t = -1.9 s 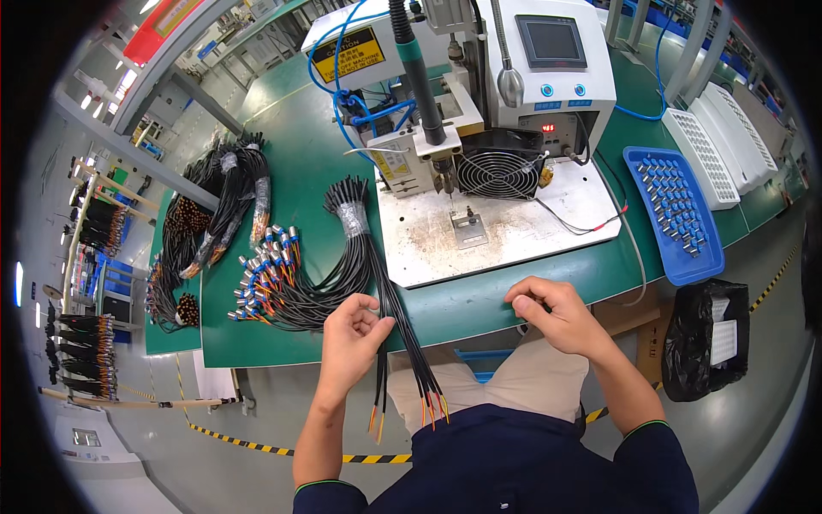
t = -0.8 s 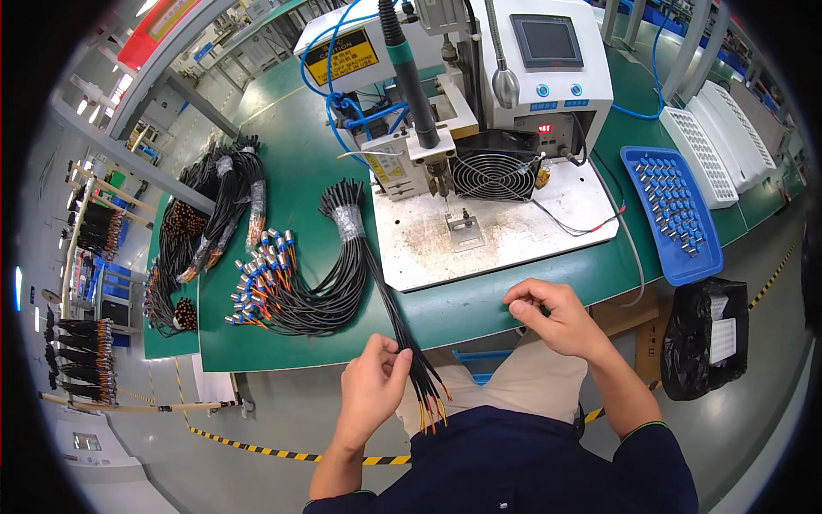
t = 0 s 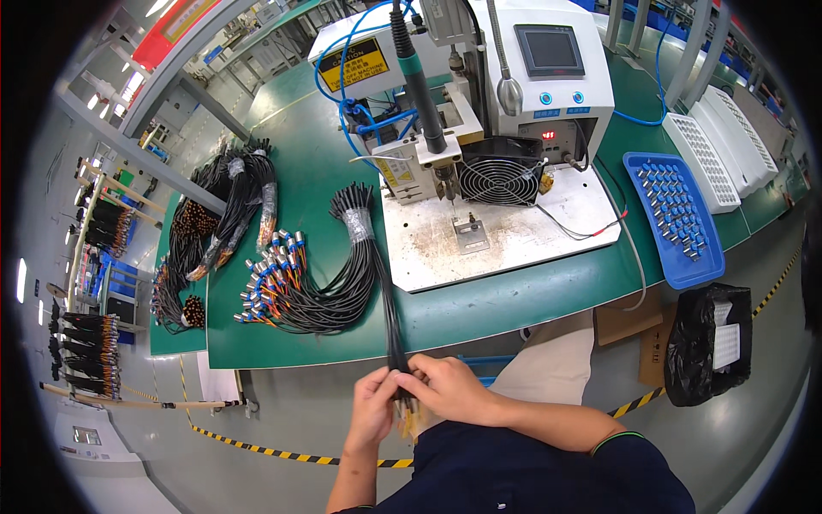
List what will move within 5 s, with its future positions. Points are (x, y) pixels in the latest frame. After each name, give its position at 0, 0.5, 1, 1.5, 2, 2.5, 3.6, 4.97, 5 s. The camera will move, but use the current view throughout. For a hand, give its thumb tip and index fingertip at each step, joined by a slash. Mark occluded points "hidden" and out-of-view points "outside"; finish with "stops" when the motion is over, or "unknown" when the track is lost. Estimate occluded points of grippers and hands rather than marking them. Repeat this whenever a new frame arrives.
bunch of black cables with stripped ends: (390, 315) (395, 315) (398, 353) stops
black cable with colored wire ends: hidden (391, 371) (384, 376) (456, 302) (456, 262) (413, 248) (422, 235) stops
blue and silver connector: hidden hidden hidden (707, 264) (674, 247) (495, 234) (466, 219) stops
left hand: (391, 375)/(405, 372) (394, 378)/(398, 376) (375, 381)/(390, 370) (462, 306)/(470, 297) (467, 265)/(477, 270) (425, 240)/(429, 235) (443, 227)/(445, 229) stops
right hand: (397, 379)/(411, 378) (428, 386)/(432, 377) (513, 357)/(513, 349) (694, 264)/(705, 258) (667, 250)/(673, 244) (488, 248)/(491, 232) (468, 228)/(462, 213) stops

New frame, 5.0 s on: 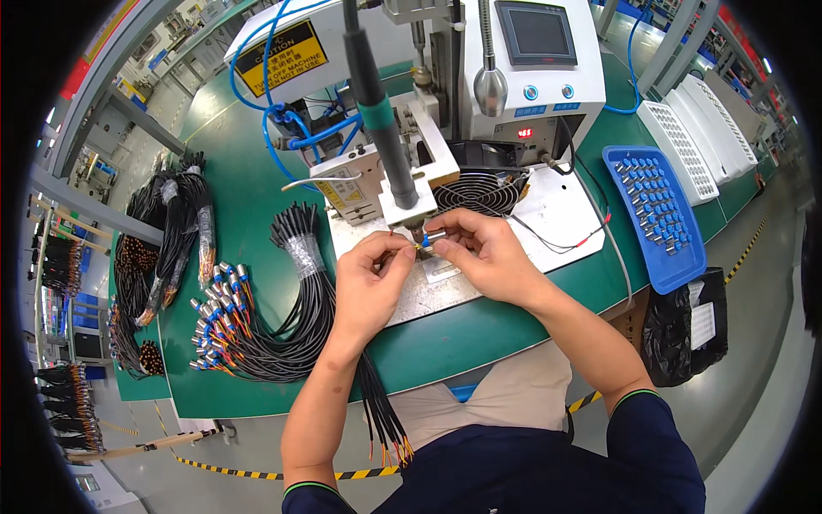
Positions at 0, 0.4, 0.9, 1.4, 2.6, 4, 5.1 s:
black cable with colored wire ends: (383, 262) (383, 262) (382, 263) (383, 262) (382, 288) (381, 292) (377, 307)
left hand: (408, 253)/(409, 252) (408, 253)/(409, 253) (408, 253)/(408, 254) (407, 252)/(408, 252) (377, 235)/(382, 235) (385, 245)/(385, 232) (407, 255)/(409, 254)

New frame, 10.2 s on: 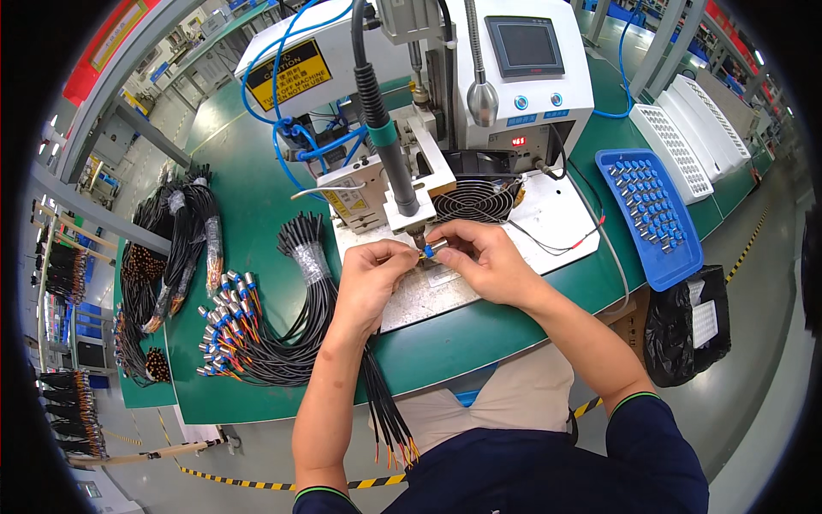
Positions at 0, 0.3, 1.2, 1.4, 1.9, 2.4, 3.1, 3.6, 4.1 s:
black cable with colored wire ends: (379, 324) (379, 323) (379, 326) (379, 325) (380, 320) (427, 328) (276, 336) (276, 336) hidden
blue and silver connector: (434, 249) (434, 249) (435, 249) (434, 249) (434, 247) (467, 284) (261, 279) stops
left hand: (412, 255)/(418, 257) (413, 254)/(418, 255) (413, 255)/(417, 258) (412, 255)/(418, 258) (412, 256)/(417, 259) (419, 338)/(423, 350) (297, 364)/(294, 363) (358, 401)/(355, 402) (349, 426)/(352, 406)
right hand: (436, 259)/(427, 243) (437, 259)/(428, 243) (436, 259)/(427, 244) (437, 258)/(428, 244) (437, 258)/(427, 245) (478, 304)/(463, 284) (494, 342)/(486, 318) (494, 346)/(486, 321) (623, 274)/(625, 261)

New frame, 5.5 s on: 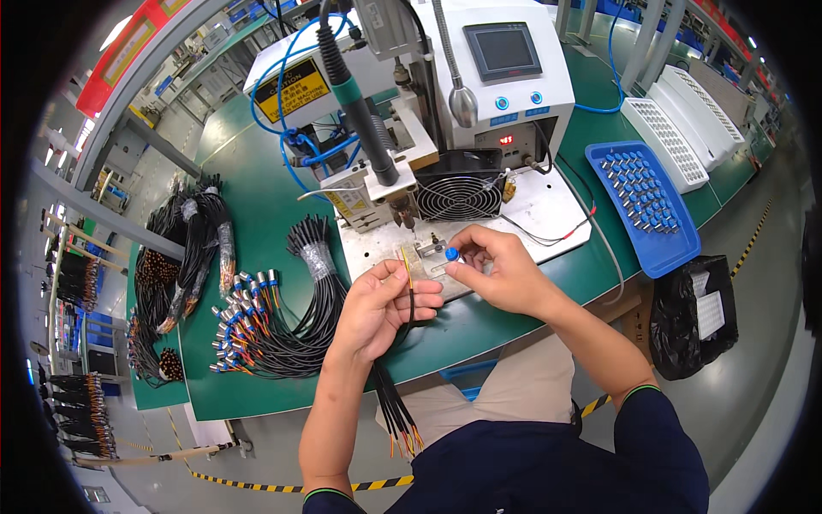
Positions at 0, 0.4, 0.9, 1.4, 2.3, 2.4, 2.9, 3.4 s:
black cable with colored wire ends: (411, 298) (400, 291) (399, 292) (394, 292) (387, 287) (388, 287) (392, 288) (389, 305)
left hand: (397, 268)/(405, 274) (392, 263)/(401, 267) (384, 258)/(392, 268) (374, 257)/(381, 264) (369, 249)/(376, 260) (367, 248)/(377, 257) (374, 248)/(384, 259) (380, 250)/(388, 250)

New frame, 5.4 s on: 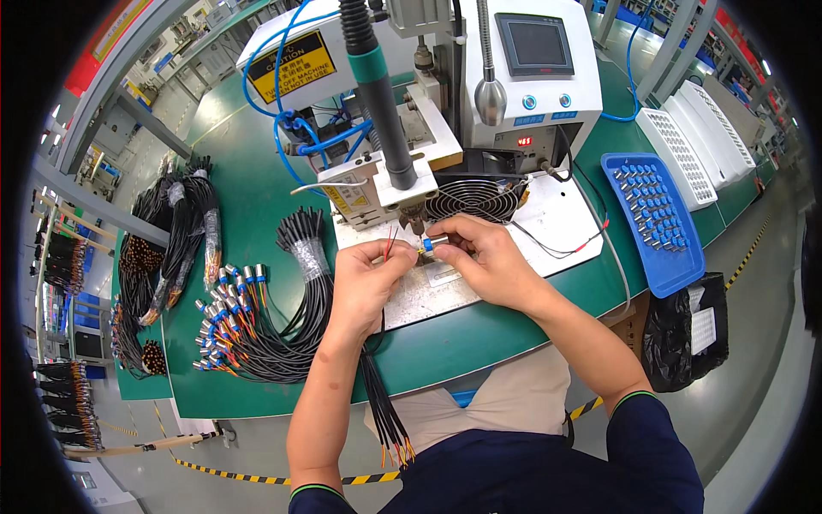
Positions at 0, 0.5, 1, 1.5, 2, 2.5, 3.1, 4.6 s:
left hand: (410, 256)/(412, 256) (410, 257)/(412, 256) (408, 258)/(412, 253) (408, 258)/(412, 252) (410, 256)/(411, 255) (400, 244)/(405, 247) (387, 244)/(391, 248) (405, 263)/(404, 262)

